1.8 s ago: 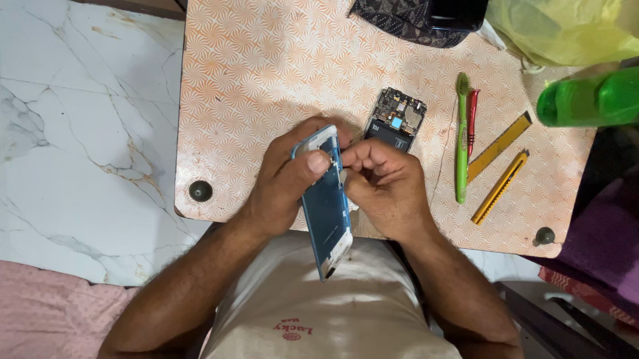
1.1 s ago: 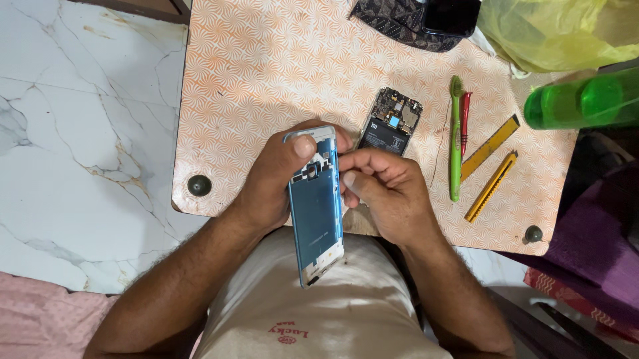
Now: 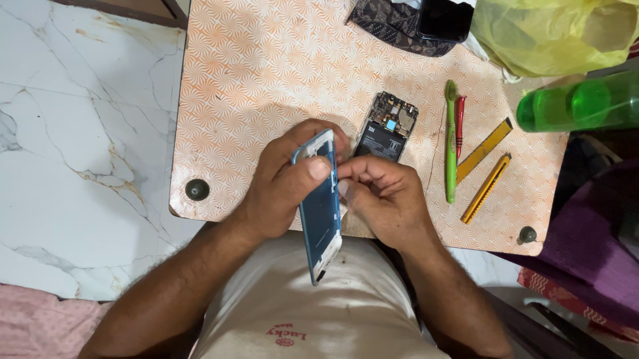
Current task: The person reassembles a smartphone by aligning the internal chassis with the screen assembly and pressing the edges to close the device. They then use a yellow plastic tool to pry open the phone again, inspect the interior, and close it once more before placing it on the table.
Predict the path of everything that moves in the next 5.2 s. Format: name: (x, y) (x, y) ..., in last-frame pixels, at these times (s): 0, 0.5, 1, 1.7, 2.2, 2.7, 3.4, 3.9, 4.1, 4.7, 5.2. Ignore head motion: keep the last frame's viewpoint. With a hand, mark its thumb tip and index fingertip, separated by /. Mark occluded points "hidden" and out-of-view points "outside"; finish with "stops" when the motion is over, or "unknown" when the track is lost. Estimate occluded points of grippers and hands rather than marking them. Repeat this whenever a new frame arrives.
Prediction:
blue phone back cover: (318, 207) (322, 210) (320, 209) (315, 203) (318, 198) (314, 192) (317, 190) (322, 188) (324, 188) (323, 193) (326, 194)
white smartphone body with screen and battery: (384, 136) (384, 136) (384, 136) (384, 149) (410, 141) (400, 141) (401, 153) (397, 160) (406, 153) (386, 182) (373, 181)
left hand: (320, 166)/(340, 147) (334, 172)/(343, 155) (329, 166)/(341, 151) (312, 151)/(340, 143) (309, 137)/(337, 138) (307, 129)/(334, 131) (311, 126)/(334, 134) (317, 128)/(338, 132) (320, 127)/(338, 134) (321, 129)/(340, 140) (328, 131)/(349, 135)
right hand: (343, 185)/(333, 180) (339, 183)/(336, 184) (342, 183)/(335, 178) (367, 174)/(409, 144) (367, 179)/(432, 126) (385, 187)/(433, 129) (391, 184)/(409, 153) (387, 189)/(399, 169) (405, 183)/(409, 161) (398, 203)/(398, 180) (384, 206)/(388, 183)

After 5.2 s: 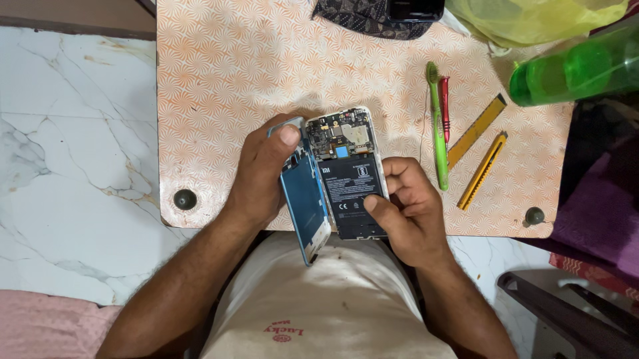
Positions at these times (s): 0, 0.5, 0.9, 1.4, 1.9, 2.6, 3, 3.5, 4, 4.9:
blue phone back cover: (303, 192) (305, 195) (308, 190) (308, 191) (308, 183) (304, 180) (306, 177) (308, 178) (304, 162) (325, 167)
white smartphone body with screen and battery: (348, 175) (342, 172) (347, 166) (345, 164) (340, 165) (331, 174) (326, 177) (319, 177) (310, 175) (324, 169)
left hand: (291, 129)/(323, 130) (292, 131)/(325, 131) (297, 126)/(317, 144) (296, 124)/(308, 147) (301, 122)/(319, 134) (285, 122)/(331, 134) (293, 122)/(329, 115) (296, 126)/(330, 112) (339, 158)/(328, 110) (312, 141)/(317, 121)
right hand: (369, 198)/(372, 174) (365, 196)/(367, 172) (367, 192)/(372, 169) (364, 189)/(370, 166) (352, 195)/(362, 172) (325, 206)/(335, 170) (306, 219)/(327, 172) (295, 228)/(322, 167) (286, 236)/(322, 160) (347, 182)/(348, 168)

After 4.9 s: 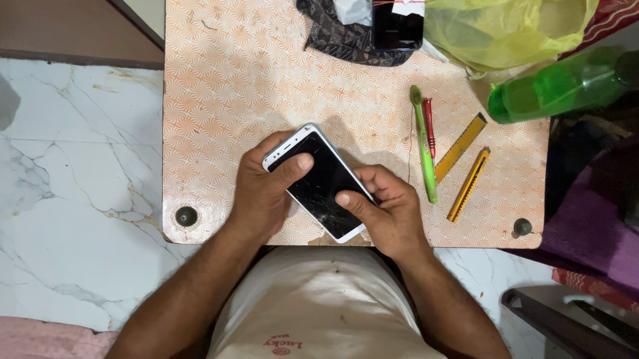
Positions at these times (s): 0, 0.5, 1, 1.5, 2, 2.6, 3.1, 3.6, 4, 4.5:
blue phone back cover: (319, 182) (341, 178) (317, 175) (314, 168) (324, 166) (355, 169) (353, 176) (356, 181) stops
white smartphone body with screen and battery: (318, 183) (337, 186) (320, 174) (315, 168) (323, 169) (356, 175) (354, 181) (357, 186) stops
left hand: (307, 158)/(312, 139) (313, 177)/(310, 166) (312, 159)/(321, 115) (318, 146)/(338, 139) (338, 157)/(343, 139) (344, 183)/(334, 174) (332, 189)/(323, 183) (345, 197)/(325, 190) (337, 198)/(321, 192) (333, 198)/(323, 189)
right hand: (341, 196)/(342, 183) (353, 197)/(359, 178) (354, 177)/(345, 168) (333, 187)/(326, 182) (331, 186)/(348, 172) (356, 182)/(360, 165) (354, 184)/(357, 165) (352, 189)/(355, 169) stops

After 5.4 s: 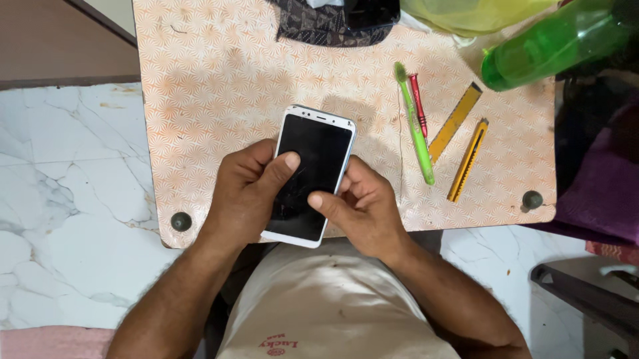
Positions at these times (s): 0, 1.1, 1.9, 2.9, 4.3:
blue phone back cover: (310, 177) (303, 192) (301, 195) (305, 181) (271, 177)
white smartphone body with screen and battery: (308, 177) (289, 188) (290, 190) (288, 178) (285, 168)
left hand: (294, 157)/(305, 166) (277, 154)/(300, 156) (280, 156)/(302, 158) (273, 146)/(293, 149) (260, 121)/(273, 99)
right hand: (312, 198)/(310, 165) (283, 250)/(291, 160) (320, 185)/(304, 183) (289, 219)/(297, 158) (288, 222)/(295, 154)

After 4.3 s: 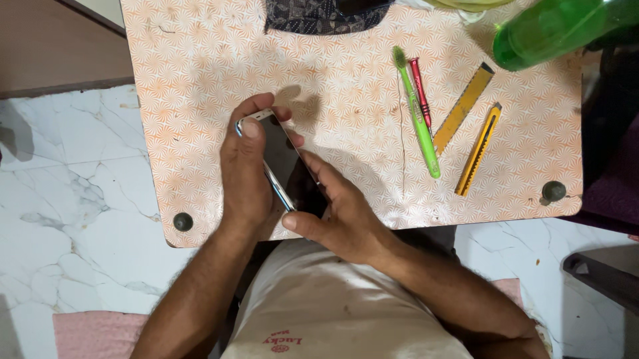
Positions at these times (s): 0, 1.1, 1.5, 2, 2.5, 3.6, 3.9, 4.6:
blue phone back cover: (270, 177) (252, 191) (290, 163) (304, 192) (297, 205) (293, 210) (298, 210) (300, 207)
white smartphone body with screen and battery: (284, 168) (274, 178) (291, 162) (286, 187) (287, 200) (286, 204) (289, 203) (290, 200)
left hand: (249, 122)/(269, 97) (236, 118)/(271, 95) (285, 145)/(285, 122) (286, 163)/(305, 136) (287, 178)/(314, 148) (285, 183)/(315, 158) (290, 183)/(320, 152) (291, 177)/(316, 152)
right hand: (289, 223)/(296, 152) (290, 224)/(296, 153) (310, 203)/(324, 147) (318, 205)/(324, 166) (313, 203)/(320, 181) (310, 206)/(318, 186) (313, 201)/(325, 185) (324, 191)/(325, 185)

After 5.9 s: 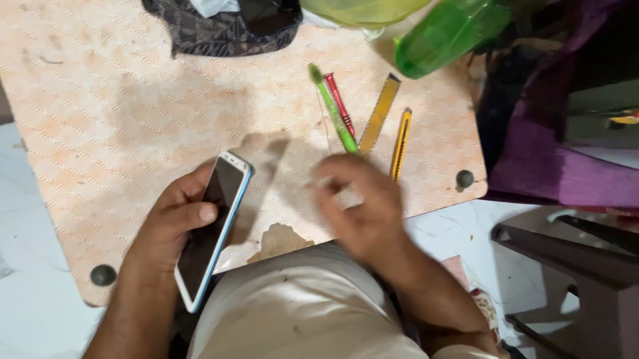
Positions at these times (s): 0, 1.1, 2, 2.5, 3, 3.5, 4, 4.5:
blue phone back cover: (225, 237) (222, 220) (222, 220) (223, 220) (223, 221) (222, 218) (220, 219) (208, 222)
white smartphone body with screen and battery: (213, 229) (210, 215) (210, 215) (210, 215) (210, 216) (210, 215) (209, 216) (198, 219)
yellow utility knife: (401, 145) (324, 233) (301, 244) (299, 241) (301, 243) (302, 240) (308, 232) (330, 188)
left hand: (215, 207)/(245, 162) (203, 197)/(233, 161) (207, 196)/(235, 161) (206, 196)/(237, 161) (207, 197)/(236, 162) (206, 197)/(235, 160) (204, 194)/(234, 158) (192, 199)/(238, 169)
right hand: (320, 191)/(322, 173) (301, 240)/(299, 218) (270, 238)/(275, 226) (266, 236)/(271, 223) (268, 235)/(276, 223) (269, 232)/(277, 221) (276, 225)/(285, 213) (323, 191)/(306, 182)

